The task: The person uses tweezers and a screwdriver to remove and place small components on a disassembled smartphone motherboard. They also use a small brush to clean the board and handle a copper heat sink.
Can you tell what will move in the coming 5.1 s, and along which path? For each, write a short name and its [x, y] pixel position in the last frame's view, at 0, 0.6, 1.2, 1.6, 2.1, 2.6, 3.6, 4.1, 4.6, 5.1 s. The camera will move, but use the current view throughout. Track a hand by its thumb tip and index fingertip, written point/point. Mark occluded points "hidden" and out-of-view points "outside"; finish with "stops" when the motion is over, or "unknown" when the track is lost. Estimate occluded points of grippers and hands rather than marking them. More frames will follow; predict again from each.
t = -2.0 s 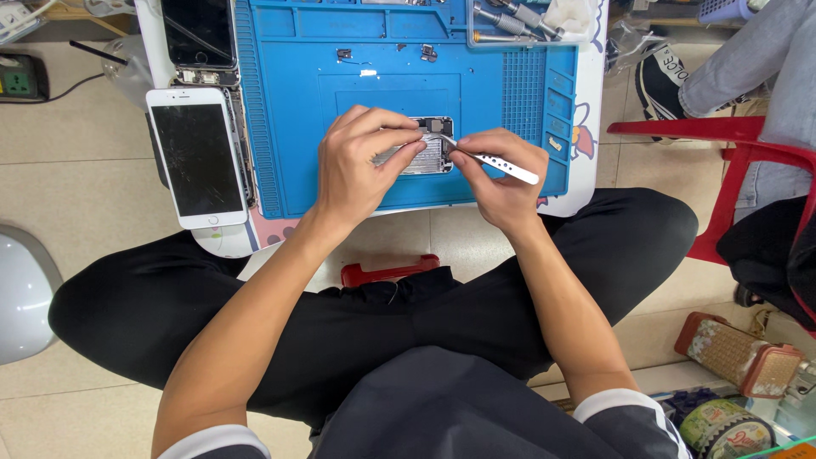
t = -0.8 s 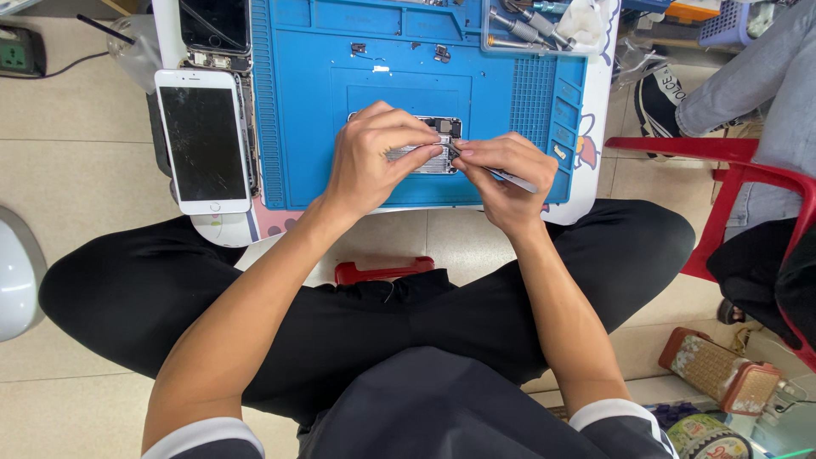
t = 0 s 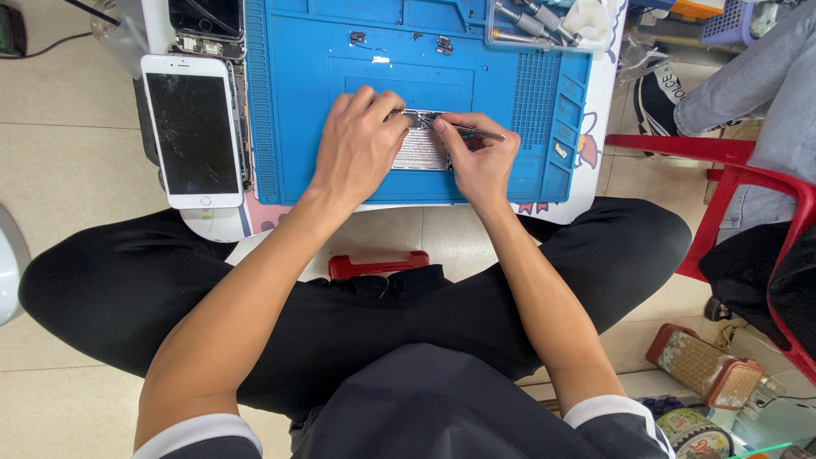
metal tweezers: [465, 129] [467, 134] [467, 142] [459, 150] [522, 147] [493, 127] stops
silver precision screwdriver: [548, 19] [548, 19] [548, 19] [548, 19] [548, 19] [548, 19] [515, 94] [475, 92] [458, 101] [455, 103]
right hand: [438, 120]/[442, 116] [439, 118]/[442, 116] [439, 120]/[443, 117] [438, 119]/[441, 115] [519, 108]/[514, 103] [532, 111]/[519, 104] [504, 100]/[507, 89] [459, 94]/[461, 87] [441, 107]/[444, 97] [438, 108]/[438, 98]

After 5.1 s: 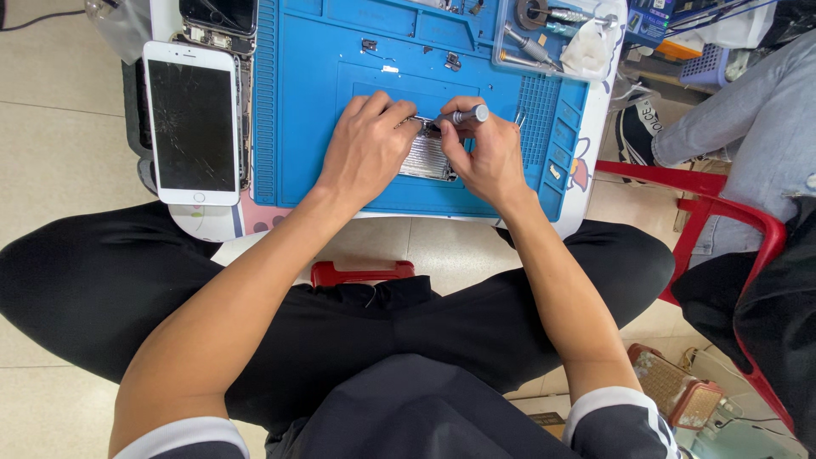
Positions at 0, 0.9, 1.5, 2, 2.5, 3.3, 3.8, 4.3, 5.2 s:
metal tweezers: [519, 122] [519, 122] [519, 122] [519, 122] [519, 122] [519, 122] [519, 122] [519, 122] [537, 164]
silver precision screwdriver: [462, 117] [456, 110] [435, 117] [438, 119] [440, 121] [437, 122] [571, 41] [575, 37] [559, 49]
left hand: [413, 125]/[414, 128] [404, 122]/[408, 129] [411, 125]/[412, 130] [411, 127]/[414, 123] [383, 117]/[380, 116] [379, 118]/[385, 131] [386, 116]/[393, 131] [380, 122]/[393, 126] [399, 158]/[404, 133]
right hand: [444, 120]/[445, 111] [431, 107]/[448, 91] [449, 92]/[431, 93] [440, 98]/[438, 84] [461, 108]/[443, 104] [443, 97]/[429, 94] [601, 38]/[584, 36] [591, 43]/[586, 32] [508, 137]/[519, 145]

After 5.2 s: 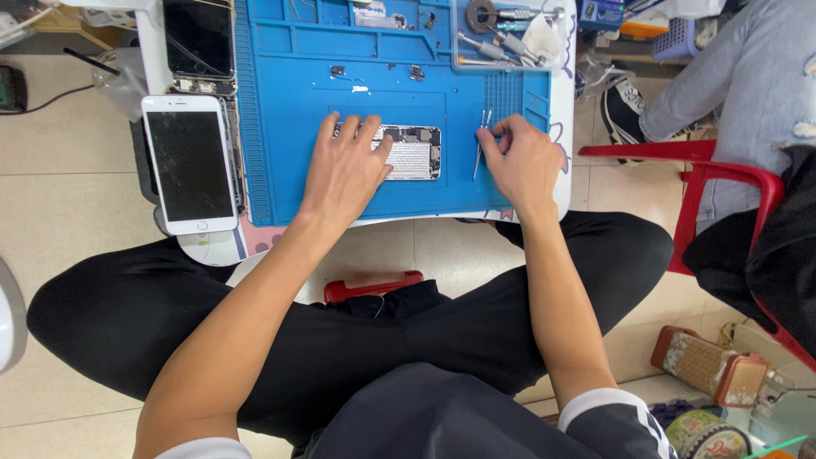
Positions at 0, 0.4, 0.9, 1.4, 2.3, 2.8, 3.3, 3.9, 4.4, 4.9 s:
metal tweezers: [481, 143] [472, 142] [457, 159] [453, 155] [482, 120] [465, 124] [441, 122] [438, 122] [441, 121] [433, 123]
left hand: [385, 169]/[385, 145] [388, 172]/[392, 151] [412, 195]/[404, 148] [419, 195]/[403, 145] [426, 198]/[404, 146] stops
right hand: [483, 134]/[495, 139] [472, 150]/[473, 141] [450, 160]/[443, 151] [446, 155]/[443, 148] [466, 114]/[468, 114] [429, 125]/[424, 135] [414, 130]/[413, 134] stops

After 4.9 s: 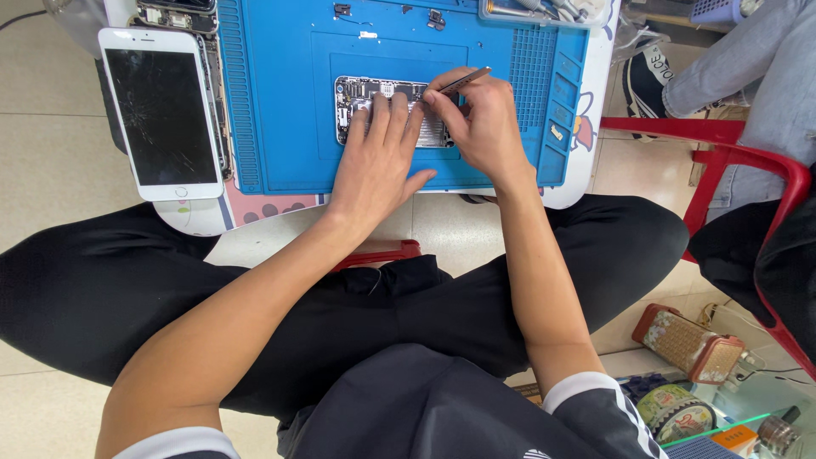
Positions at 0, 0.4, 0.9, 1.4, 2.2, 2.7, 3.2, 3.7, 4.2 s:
metal tweezers: [456, 84] [459, 84] [459, 83] [456, 84] [454, 87] [475, 93] [495, 107] [513, 109] [494, 125]
left hand: [436, 170]/[414, 102] [437, 169]/[412, 101] [435, 169]/[412, 100] [433, 170]/[408, 101] [415, 144]/[404, 100] [417, 143]/[411, 94] [411, 142]/[410, 91] [410, 99]/[408, 72] [415, 97]/[412, 84]
right hand: [431, 90]/[430, 102] [432, 91]/[433, 107] [432, 90]/[431, 104] [430, 90]/[429, 102] [429, 91]/[423, 99] [443, 90]/[437, 98] [470, 96]/[467, 87] [488, 99]/[484, 95] [464, 118]/[463, 110]

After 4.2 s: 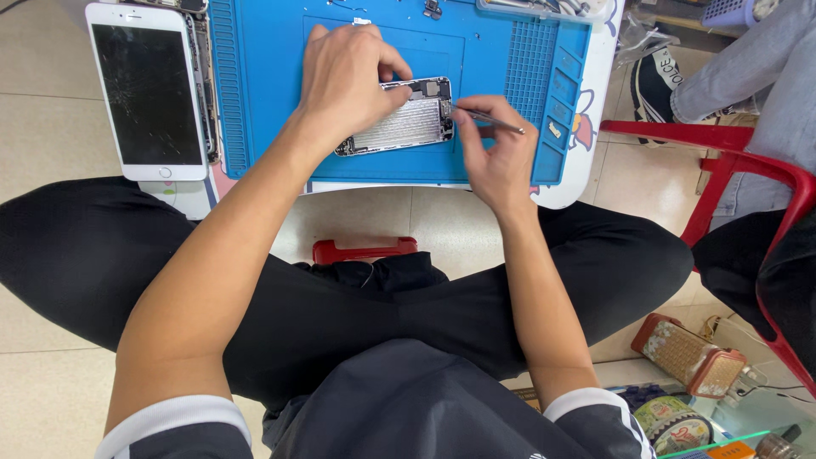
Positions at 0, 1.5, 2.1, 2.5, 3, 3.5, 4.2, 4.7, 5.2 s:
metal tweezers: [488, 120] [443, 120] stops
right hand: [458, 111]/[457, 104] [423, 112]/[419, 108] stops

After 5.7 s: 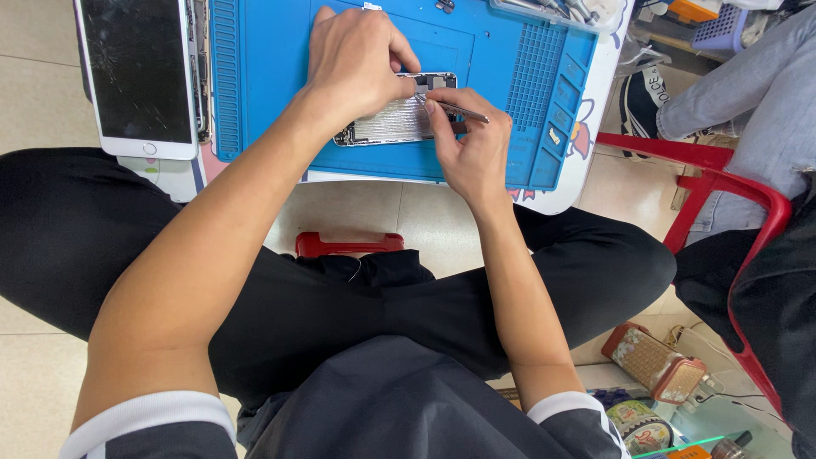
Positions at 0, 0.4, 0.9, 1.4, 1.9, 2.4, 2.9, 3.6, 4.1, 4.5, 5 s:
metal tweezers: [455, 110] [446, 104] [440, 104] [442, 105] [440, 108] [442, 97] [508, 117] [589, 111] [547, 24] [530, 10] [530, 10]
left hand: [416, 81]/[417, 70] [410, 72]/[416, 71] [410, 72]/[415, 73] [416, 74]/[415, 69] [415, 77]/[416, 69] [413, 79]/[414, 71] [414, 75]/[417, 74] [419, 95]/[416, 82] [420, 101]/[419, 84] [382, 110]/[404, 101] [365, 125]/[375, 110]
right hand: [434, 101]/[427, 97] [432, 99]/[426, 95] [431, 98]/[425, 95] [430, 99]/[425, 96] [429, 100]/[424, 97] [427, 95]/[420, 97] [472, 97]/[467, 99] [516, 121]/[514, 117] [468, 102]/[461, 93] [452, 97]/[465, 75] [438, 112]/[433, 95]

